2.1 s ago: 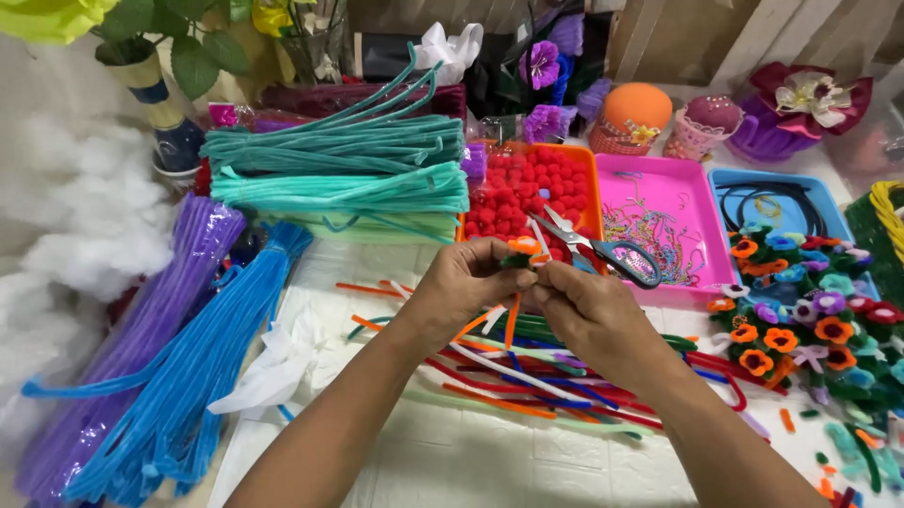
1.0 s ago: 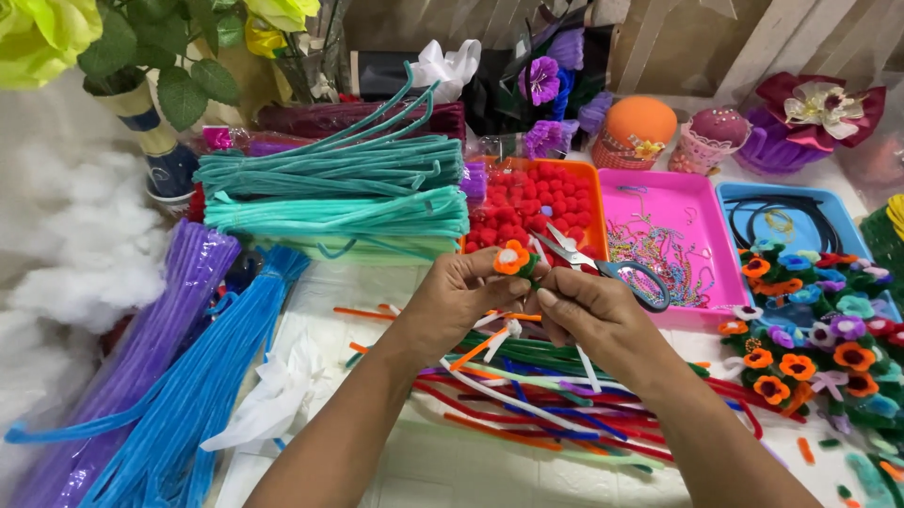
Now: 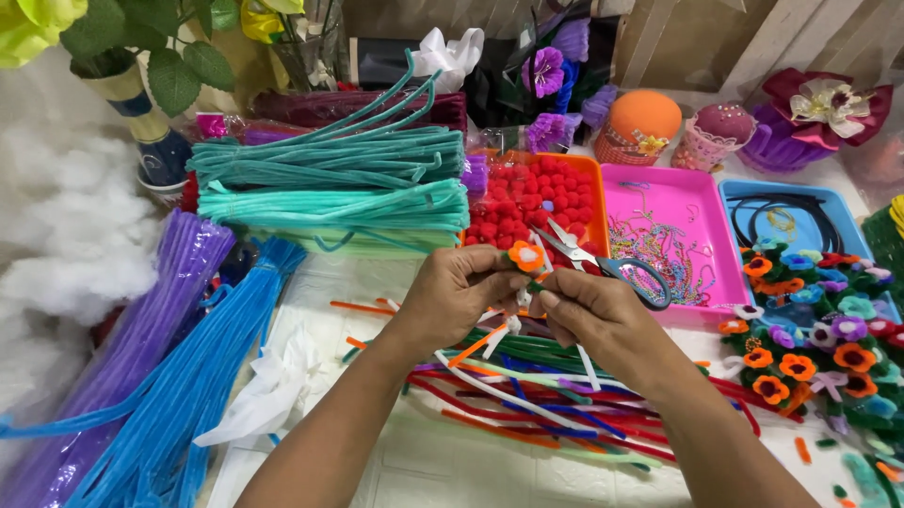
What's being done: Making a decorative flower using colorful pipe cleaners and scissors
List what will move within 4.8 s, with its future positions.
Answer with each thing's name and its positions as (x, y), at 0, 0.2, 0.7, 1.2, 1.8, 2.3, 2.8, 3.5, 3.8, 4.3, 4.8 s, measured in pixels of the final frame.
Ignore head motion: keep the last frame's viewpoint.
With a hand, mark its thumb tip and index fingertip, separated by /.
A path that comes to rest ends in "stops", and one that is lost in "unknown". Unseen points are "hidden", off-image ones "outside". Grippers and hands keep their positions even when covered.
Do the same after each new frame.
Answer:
orange pipe cleaner flower with green wrap: (527, 261) (522, 264) (529, 259) (529, 262) (521, 256) (522, 259) (536, 258) (581, 340) (582, 337) (561, 284) (514, 241)
left hand: (527, 279)/(531, 278) (535, 289)/(530, 284) (530, 277)/(537, 270) (543, 281)/(548, 276) (536, 281)/(529, 284) (543, 291)/(548, 277) (525, 276)/(533, 283) (567, 337)/(558, 348) (567, 340)/(576, 336) (549, 296)/(564, 297) (517, 261)/(517, 260)
right hand: (545, 293)/(532, 322) (538, 296)/(525, 327) (546, 291)/(534, 315) (546, 295)/(533, 321) (539, 299)/(527, 325) (550, 294)/(537, 318) (544, 295)/(535, 316) (591, 310)/(564, 311) (586, 318)/(592, 334) (580, 273)/(564, 282) (529, 291)/(520, 298)

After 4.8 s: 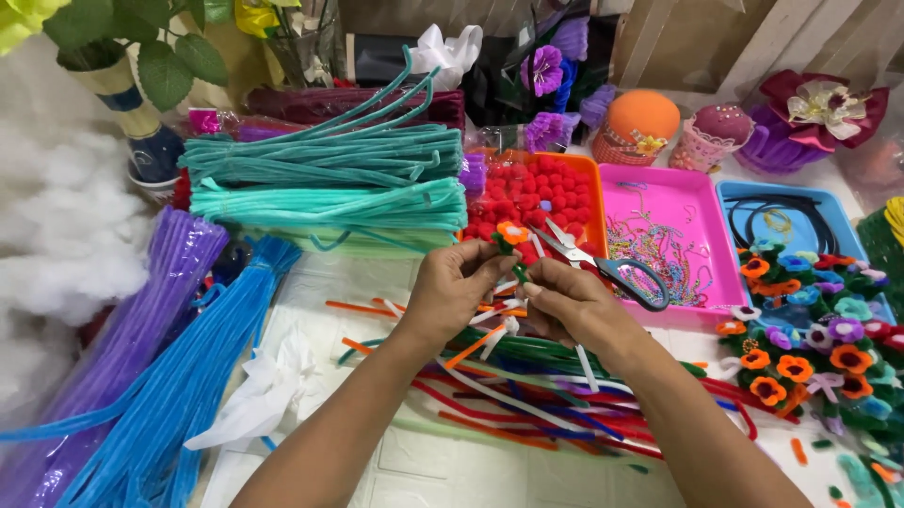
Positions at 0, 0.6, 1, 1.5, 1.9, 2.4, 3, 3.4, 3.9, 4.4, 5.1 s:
orange pipe cleaner flower with green wrap: (513, 241) (494, 246) (494, 246) (493, 248) (499, 252) (509, 251) stops
left hand: (516, 262)/(516, 261) (501, 267)/(503, 261) (498, 260)/(502, 261) (501, 260)/(502, 270) (506, 271)/(501, 269) (503, 255)/(512, 267) (514, 269)/(509, 267) (505, 264)/(515, 262) (519, 273)/(520, 262) (519, 276)/(514, 273) (518, 282)/(510, 271)

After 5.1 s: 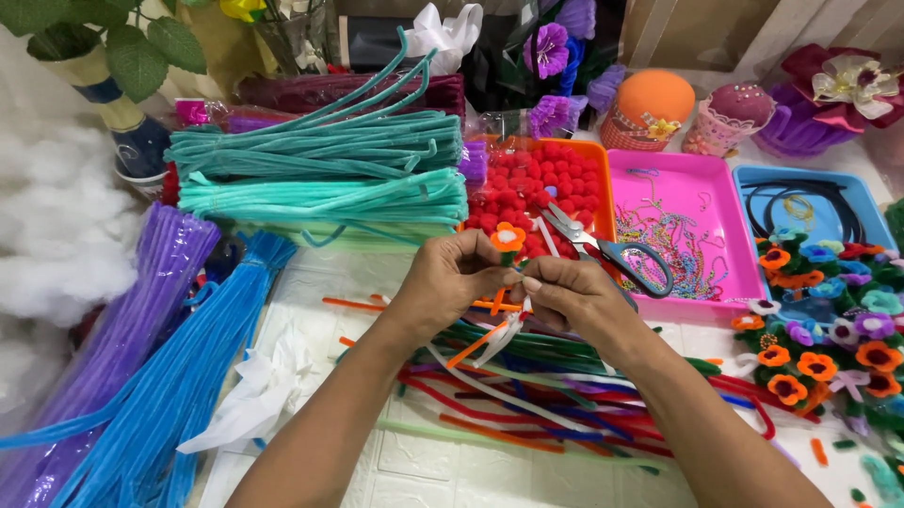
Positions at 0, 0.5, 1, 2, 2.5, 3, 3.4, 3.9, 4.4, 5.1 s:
orange pipe cleaner flower with green wrap: (507, 246) (511, 242) (515, 249) (510, 248) (510, 237) (511, 235) (460, 281) (461, 335) (469, 347) (464, 345)
teal pipe cleaner flower: hidden hidden hidden hidden hidden hidden hidden (468, 268) (468, 268) (483, 241)
left hand: (520, 279)/(511, 268) (524, 277)/(530, 262) (515, 279)/(508, 270) (518, 278)/(510, 279) (524, 274)/(514, 271) (522, 273)/(506, 274) (490, 300)/(488, 307) (481, 368)/(478, 358) (488, 384)/(484, 371) (480, 382)/(477, 367)
right hand: (526, 282)/(517, 304) (530, 279)/(524, 298) (525, 290)/(515, 306) (528, 283)/(518, 300) (524, 283)/(513, 300) (553, 287)/(547, 295) (589, 281)/(583, 274) (546, 292)/(526, 272) (534, 274)/(525, 265) (508, 265)/(506, 250)

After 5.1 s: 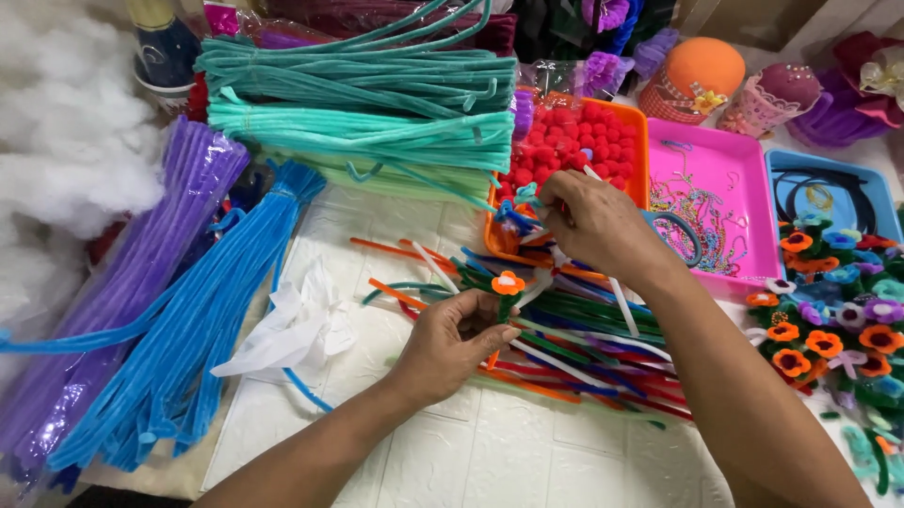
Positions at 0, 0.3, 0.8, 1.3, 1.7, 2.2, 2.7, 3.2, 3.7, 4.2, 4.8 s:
teal pipe cleaner flower: (527, 195) (577, 169) (634, 239) (503, 314) (507, 317) (518, 328) (508, 314) (546, 322) (590, 254) (562, 214) (542, 209)
dark green pipe cleaner: hidden hidden hidden hidden (703, 332) (712, 350) (649, 310) (651, 326) (671, 293) (692, 285) (680, 295)
left hand: (516, 331)/(513, 317) (518, 338)/(509, 299) (520, 325)/(502, 285) (515, 327)/(509, 323) (518, 332)/(518, 325) (527, 342)/(526, 335) (503, 328)/(513, 320) (554, 339)/(552, 325) (597, 271)/(593, 269) (565, 223)/(566, 233) (546, 218)/(549, 218)
right hand: (547, 221)/(546, 207) (582, 196)/(580, 185) (626, 265)/(627, 246) (549, 336)/(548, 335) (582, 301)/(581, 295) (581, 317)/(584, 318) (698, 323)/(680, 330) (720, 331)/(696, 325) (620, 289)/(622, 288) (620, 269)/(612, 277) (556, 308)/(545, 298)

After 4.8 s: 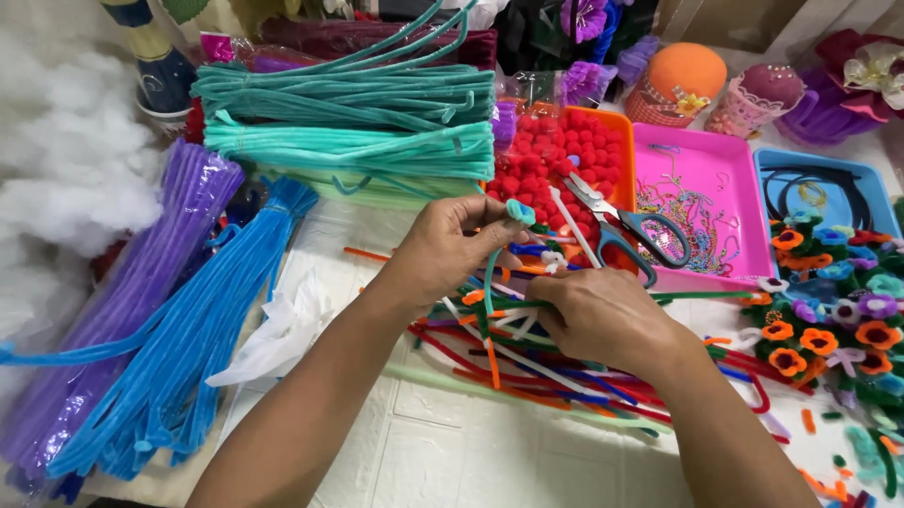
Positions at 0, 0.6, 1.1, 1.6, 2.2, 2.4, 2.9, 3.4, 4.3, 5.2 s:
teal pipe cleaner flower: (518, 214) (506, 221) (535, 242) (551, 258) (549, 252) (548, 248) (519, 232) (598, 317) (577, 313) (548, 266)
dark green pipe cleaner: (664, 296) (647, 301) (721, 300) (724, 298) (718, 297) (725, 306) (544, 265) (582, 285) (568, 297) (701, 305)
left hand: (523, 224)/(528, 223) (503, 233)/(511, 234) (531, 252)/(545, 254) (540, 269)/(553, 282) (528, 268)/(537, 292) (533, 260)/(529, 287) (510, 245)/(503, 259) (579, 323)/(566, 333) (568, 313)/(566, 313) (523, 264)/(521, 270)
right hand: (542, 313)/(532, 303) (522, 310)/(520, 299) (577, 283)/(585, 289) (589, 265)/(584, 274) (592, 259)/(580, 267) (591, 258)/(587, 261) (574, 284)/(578, 293) (582, 253)/(594, 283) (585, 278)/(574, 292) (565, 289)/(561, 301)

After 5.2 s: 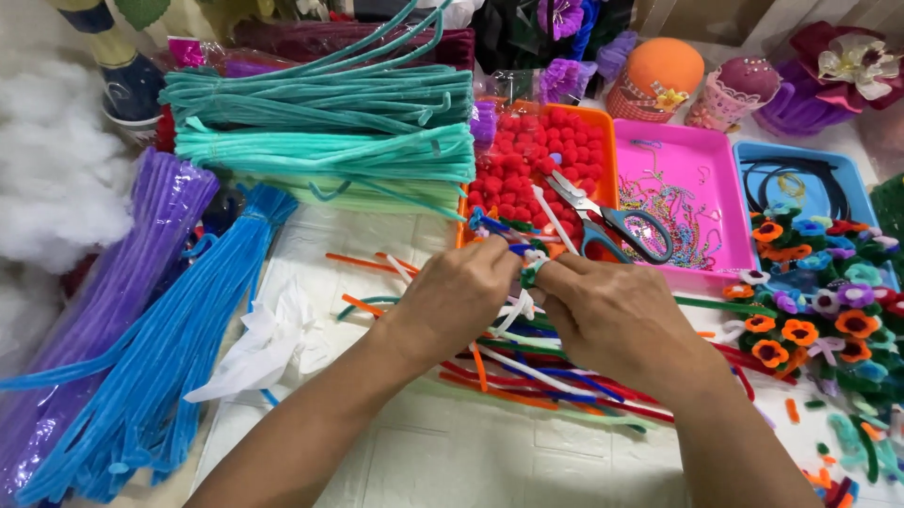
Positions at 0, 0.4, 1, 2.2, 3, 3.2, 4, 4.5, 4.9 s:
teal pipe cleaner flower: (533, 265) (566, 265) (520, 236) (548, 265) (526, 240) (526, 240) (509, 233) (512, 247) (522, 256)
dark green pipe cleaner: (685, 301) (549, 262) (513, 243) (532, 264) (520, 258) (528, 271) (518, 265) (527, 268) (516, 282)
left hand: (508, 264)/(506, 271) (544, 269)/(552, 265) (495, 238)/(502, 233) (531, 270)/(545, 254) (528, 254)/(535, 247) (537, 258)/(539, 253) (514, 249)/(527, 250) (530, 272)/(528, 265) (523, 266)/(531, 258)
right hand: (551, 288)/(547, 300) (564, 264)/(543, 272) (526, 286)/(531, 293) (553, 281)/(547, 300) (548, 284)/(536, 314) (538, 284)/(538, 322) (535, 277)/(530, 308) (530, 286)/(517, 320) (539, 281)/(520, 308)

